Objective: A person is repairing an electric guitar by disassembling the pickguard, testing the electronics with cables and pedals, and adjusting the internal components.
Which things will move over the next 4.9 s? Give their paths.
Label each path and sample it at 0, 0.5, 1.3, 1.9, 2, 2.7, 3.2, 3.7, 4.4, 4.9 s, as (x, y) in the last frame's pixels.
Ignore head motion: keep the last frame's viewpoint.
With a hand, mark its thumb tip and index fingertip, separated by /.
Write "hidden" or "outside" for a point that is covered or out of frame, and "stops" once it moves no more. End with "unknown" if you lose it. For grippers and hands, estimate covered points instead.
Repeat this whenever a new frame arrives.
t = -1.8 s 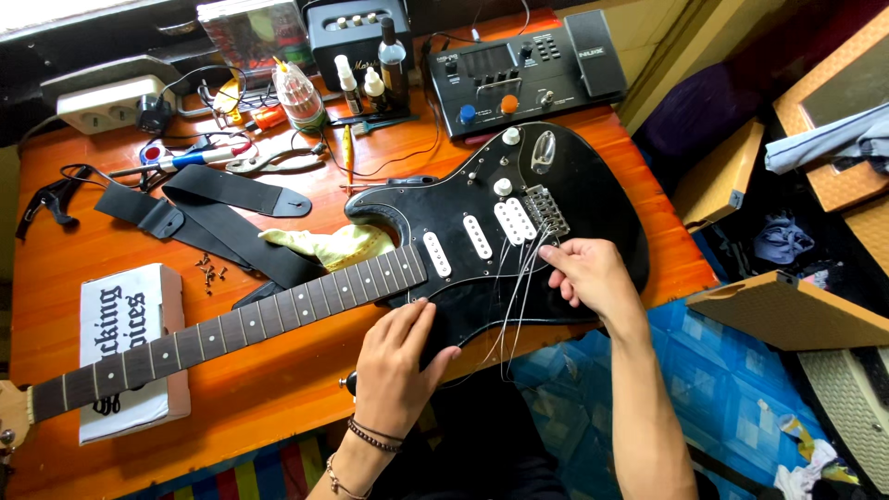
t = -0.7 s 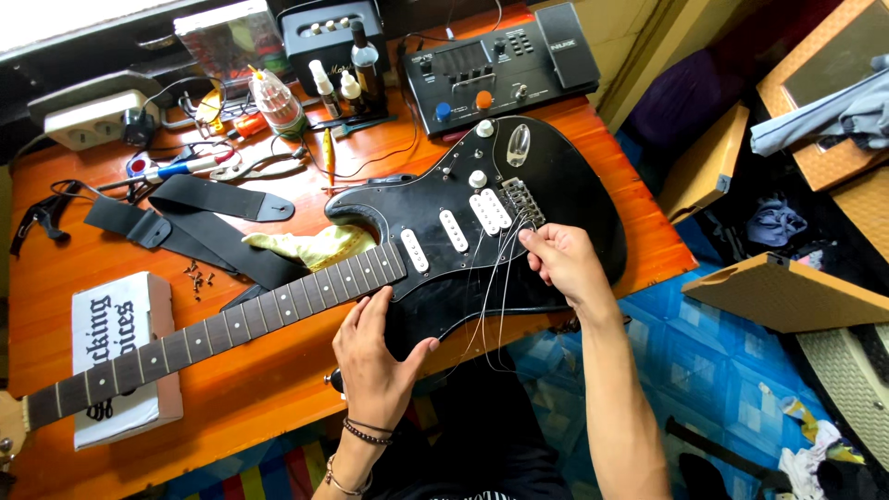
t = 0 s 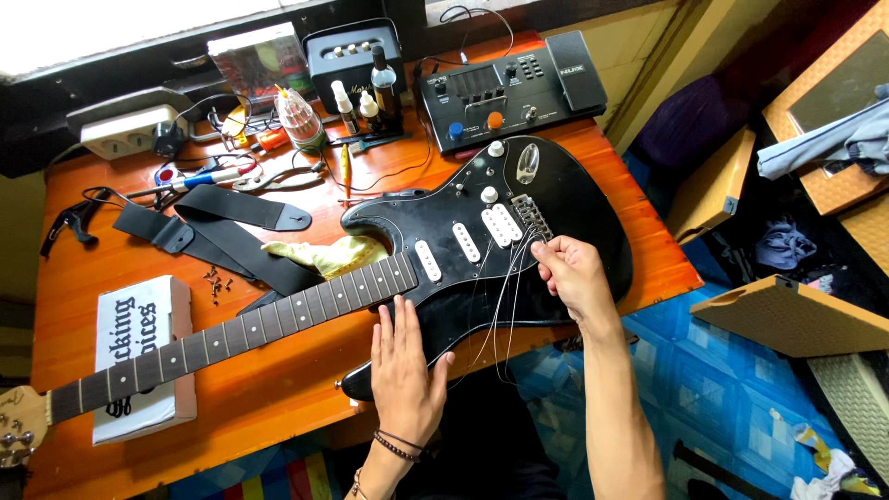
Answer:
left hand: (449, 348)/(409, 302) (446, 351)/(416, 302) (445, 354)/(419, 301) (444, 354)/(418, 302) (445, 354)/(418, 303) (426, 305)/(403, 285) (415, 303)/(402, 291) (415, 300)/(404, 284) (402, 282)/(390, 267) (406, 261)/(389, 275)
right hand: (533, 244)/(539, 261) (533, 247)/(538, 267) (524, 244)/(539, 267) (528, 242)/(532, 264) (527, 243)/(535, 267) (528, 242)/(527, 266) (526, 243)/(526, 266) (527, 252)/(527, 274) (519, 246)/(514, 267) (515, 254)/(512, 276)

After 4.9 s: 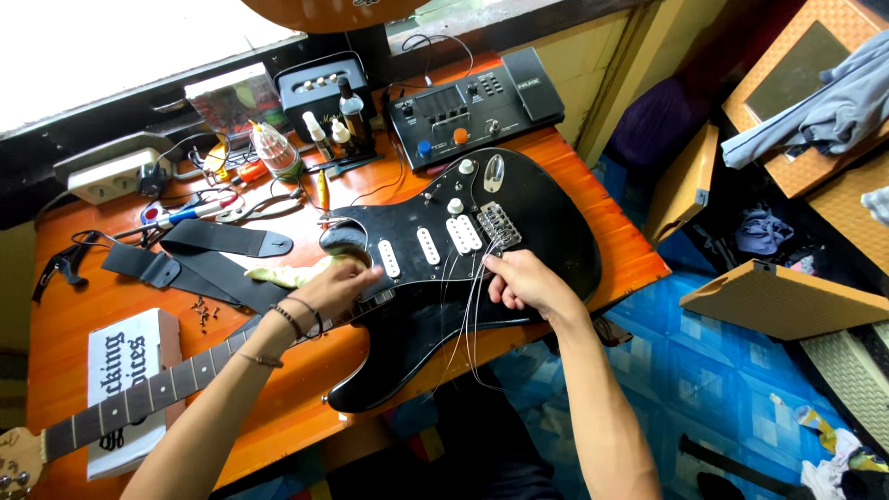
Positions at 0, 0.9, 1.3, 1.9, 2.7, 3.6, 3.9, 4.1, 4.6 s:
black pickguard with white pickups: (426, 240) (431, 229) (430, 227) (429, 225) (417, 217) (398, 206) (399, 205) (397, 210) (398, 202)
bunch of loose guitar strings: (472, 307) (479, 310) (479, 307) (483, 307) (484, 307) (489, 296) (484, 332) (487, 321) (493, 308)
left hand: (382, 275)/(369, 291) (392, 234)/(374, 242) (396, 224)/(379, 232) (402, 224)/(391, 227) (380, 213)/(372, 222) (370, 196)/(363, 204) stops
right hand: (485, 260)/(485, 281) (469, 261)/(473, 268) (468, 261)/(472, 267) (471, 263)/(475, 268) (480, 272)/(491, 245) (496, 268)/(514, 243) (442, 278)/(452, 225) (481, 272)/(470, 258) (515, 273)/(491, 257)

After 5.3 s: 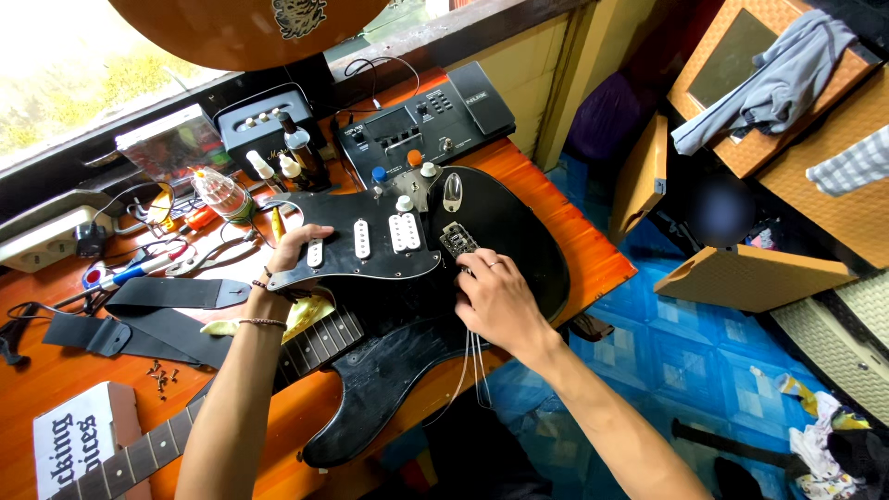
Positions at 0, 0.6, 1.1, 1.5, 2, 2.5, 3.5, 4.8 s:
bunch of loose guitar strings: (474, 347) (463, 345) (459, 353) (455, 360) (460, 365) (465, 369) (435, 353) (435, 353)
left hand: (327, 233)/(323, 238) (335, 231)/(331, 236) (339, 234)/(328, 243) (341, 240)/(332, 245) (339, 237)/(333, 245) (344, 234)/(343, 244) (340, 235)/(337, 245) (358, 216)/(358, 229)
right hand: (458, 297)/(463, 288) (444, 314)/(447, 287) (444, 312)/(441, 289) (444, 310)/(441, 290) (453, 308)/(440, 293) (451, 312)/(440, 295) (409, 256)/(427, 239) (379, 278)/(383, 232)

